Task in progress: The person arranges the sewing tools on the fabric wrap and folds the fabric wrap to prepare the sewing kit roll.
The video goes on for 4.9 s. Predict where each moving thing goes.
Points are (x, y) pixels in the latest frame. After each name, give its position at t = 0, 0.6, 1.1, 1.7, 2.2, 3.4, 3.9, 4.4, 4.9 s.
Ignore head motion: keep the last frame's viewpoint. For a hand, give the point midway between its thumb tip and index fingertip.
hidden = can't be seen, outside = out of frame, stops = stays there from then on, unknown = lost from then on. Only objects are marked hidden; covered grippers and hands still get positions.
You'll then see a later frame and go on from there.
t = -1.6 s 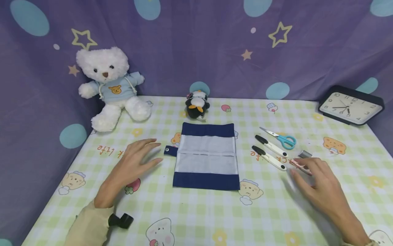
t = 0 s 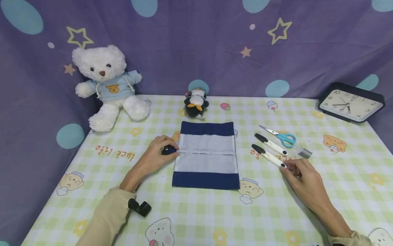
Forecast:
white thread snips with black cap: (269, 156) (270, 155) (271, 153) (269, 150) (266, 147) (239, 137) (227, 136) (219, 137) (215, 136)
right hand: (278, 166) (281, 164) (285, 158) (284, 150) (280, 144) (251, 130) (237, 127) (226, 124) (222, 124)

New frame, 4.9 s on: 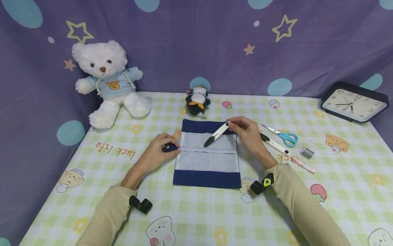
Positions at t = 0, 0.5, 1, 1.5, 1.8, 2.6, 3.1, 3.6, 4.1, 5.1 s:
white thread snips with black cap: (217, 135) (214, 136) (210, 139) (208, 142) (206, 145) (205, 151) stops
right hand: (224, 122) (218, 122) (211, 124) (207, 126) (204, 129) (200, 134) (200, 136) (202, 135) (218, 133) (271, 141)

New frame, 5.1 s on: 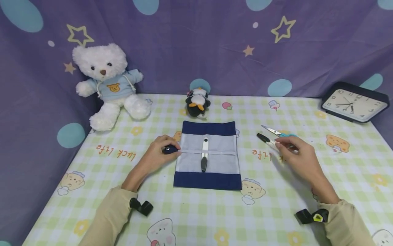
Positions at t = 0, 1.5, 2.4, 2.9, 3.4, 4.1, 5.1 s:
white thread snips with black cap: (272, 144) (273, 144) (273, 141) (272, 138) (265, 135) (237, 134) (210, 132)
left hand: (176, 151) (176, 151) (176, 151) (177, 151) (184, 152) (190, 153) (190, 153)
right hand: (272, 142) (283, 154) (284, 148) (284, 139) (278, 133) (249, 129) (217, 122)

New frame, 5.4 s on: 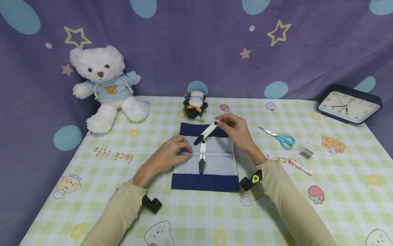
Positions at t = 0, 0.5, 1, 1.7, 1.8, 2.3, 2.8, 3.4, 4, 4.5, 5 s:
white thread snips with black cap: (206, 133) (204, 134) (202, 135) (199, 138) (199, 139) (197, 142) (197, 143) (195, 146) (195, 150) stops
right hand: (212, 121) (208, 120) (204, 120) (198, 123) (197, 124) (195, 126) (193, 128) (192, 131) (191, 134) (190, 136) (190, 138)

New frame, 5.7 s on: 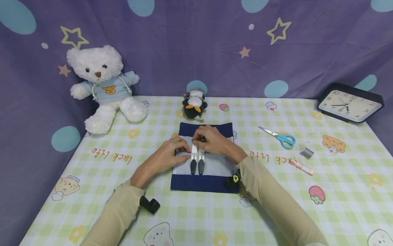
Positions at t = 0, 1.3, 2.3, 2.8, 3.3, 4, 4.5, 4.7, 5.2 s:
left hand: (186, 155) (178, 153) (173, 154) stops
right hand: (188, 142) (219, 132) (277, 134) (287, 137) (287, 138) (288, 135) (290, 132) (289, 130) (290, 126)

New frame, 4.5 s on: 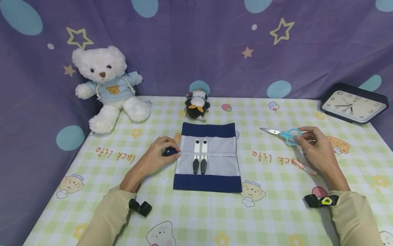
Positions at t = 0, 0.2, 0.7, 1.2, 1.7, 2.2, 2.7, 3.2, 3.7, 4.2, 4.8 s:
blue-handled scissors: (282, 134) (281, 133) (282, 131) (281, 130) (281, 129) (269, 128) (251, 131) (238, 135) (232, 137) (227, 139) (223, 142)
right hand: (293, 132) (292, 130) (293, 127) (293, 125) (293, 123) (281, 122) (260, 123) (247, 125) (239, 125) (231, 124) (222, 125)

